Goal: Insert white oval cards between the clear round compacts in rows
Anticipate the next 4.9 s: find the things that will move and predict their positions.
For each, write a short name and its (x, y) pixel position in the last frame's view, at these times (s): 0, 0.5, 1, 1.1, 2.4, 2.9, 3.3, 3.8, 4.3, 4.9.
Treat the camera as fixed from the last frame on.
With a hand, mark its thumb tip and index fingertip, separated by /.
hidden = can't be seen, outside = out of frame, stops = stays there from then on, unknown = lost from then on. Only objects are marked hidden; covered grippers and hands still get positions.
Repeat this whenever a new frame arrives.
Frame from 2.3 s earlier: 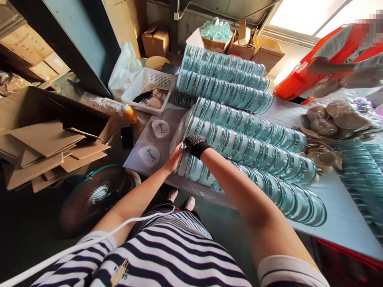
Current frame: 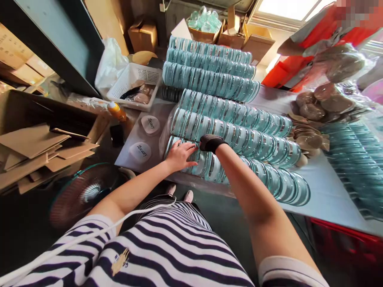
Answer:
left hand: (197, 164)/(198, 149) (196, 165)/(198, 149) (196, 164)/(198, 150) (196, 164)/(198, 149) (211, 169)/(217, 152) (209, 170)/(211, 152) (218, 175)/(224, 157) (219, 174)/(225, 157) (219, 174)/(224, 157) (231, 180)/(238, 161)
right hand: (201, 147)/(202, 144) (202, 151)/(202, 146) (197, 176)/(196, 175) (195, 183)/(193, 183) unknown

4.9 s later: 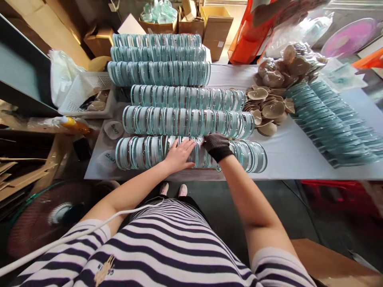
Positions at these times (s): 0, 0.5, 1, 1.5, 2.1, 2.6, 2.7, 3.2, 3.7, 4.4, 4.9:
left hand: (192, 164)/(195, 143) (192, 163)/(195, 144) (203, 166)/(205, 143) (207, 163)/(212, 145) (221, 169)/(222, 145) (224, 167)/(223, 149) (223, 166)/(222, 149) (220, 165)/(220, 149) (223, 163)/(223, 146) (233, 166)/(236, 148) (232, 166)/(236, 148)
right hand: (202, 143)/(204, 143) (198, 157)/(199, 156) (215, 150)/(216, 149) (213, 147)/(214, 147) (230, 154)/(229, 152) (224, 143)/(223, 140) (224, 143)/(223, 142) (224, 148)/(222, 146) (226, 178)/(224, 176) (238, 147)/(236, 146) (239, 175)/(235, 173)

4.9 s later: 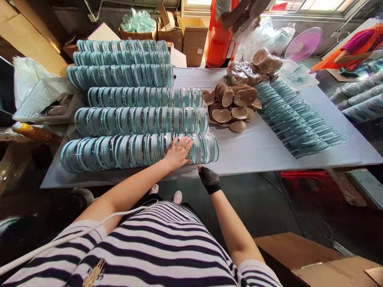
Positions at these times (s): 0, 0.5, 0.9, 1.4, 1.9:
right hand: (201, 169)/(200, 168) (206, 136)/(205, 133) (208, 139)/(207, 134) (207, 138)/(208, 134) (207, 140)/(204, 138)

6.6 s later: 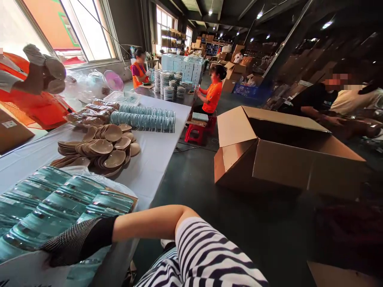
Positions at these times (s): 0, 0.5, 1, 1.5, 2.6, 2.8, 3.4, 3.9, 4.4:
stack of white oval cards: hidden hidden outside outside (85, 190) (86, 190) (88, 190) (86, 190) (76, 214)
white oval printed card: hidden hidden hidden hidden (144, 200) (127, 198) (126, 198) hidden hidden

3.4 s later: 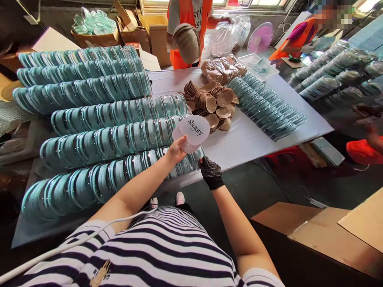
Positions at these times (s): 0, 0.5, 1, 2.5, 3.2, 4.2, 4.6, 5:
stack of white oval cards: (191, 133) (194, 133) (183, 144) (179, 139) (177, 138) (169, 138) stops
white oval printed card: hidden hidden (196, 141) (191, 164) hidden hidden hidden hidden
white oval printed card: hidden hidden hidden hidden hidden (188, 186) (179, 170) (179, 166)
left hand: (186, 135)/(188, 132) (190, 137)/(188, 132) (189, 148)/(186, 144) (175, 141)/(175, 137) (175, 142)/(172, 136) (163, 141)/(162, 137) stops
right hand: (201, 160)/(201, 161) (218, 144)/(220, 138) (203, 150)/(204, 142) (191, 172)/(190, 172) (197, 149)/(199, 142) (196, 194)/(193, 188) (183, 172)/(185, 172) (178, 172)/(178, 171)

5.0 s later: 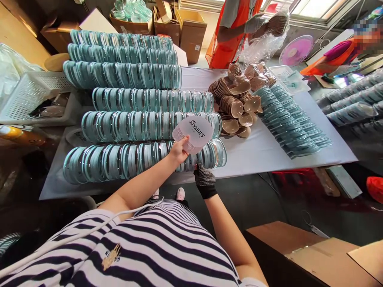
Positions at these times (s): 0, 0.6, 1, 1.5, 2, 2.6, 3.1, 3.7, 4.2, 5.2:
stack of white oval cards: (193, 134) (198, 136) (182, 136) (173, 128) (175, 129) (176, 130) (178, 132) (158, 132) stops
white oval printed card: hidden hidden (213, 141) (188, 171) (185, 164) (182, 162) hidden hidden hidden hidden
white oval printed card: hidden hidden hidden hidden hidden hidden hidden (177, 183) (172, 164) hidden
left hand: (188, 136)/(188, 132) (195, 139)/(192, 132) (184, 138)/(180, 132) (171, 130)/(169, 125) (172, 131)/(169, 125) (173, 133)/(170, 125) (176, 136)/(174, 131) (156, 133)/(154, 127) (154, 134)/(152, 128) (155, 136)/(155, 133)
right hand: (195, 167)/(194, 166) (214, 148)/(216, 143) (218, 156)/(226, 148) (195, 175)/(195, 167) (190, 168)/(191, 168) (182, 161)/(181, 164) unknown

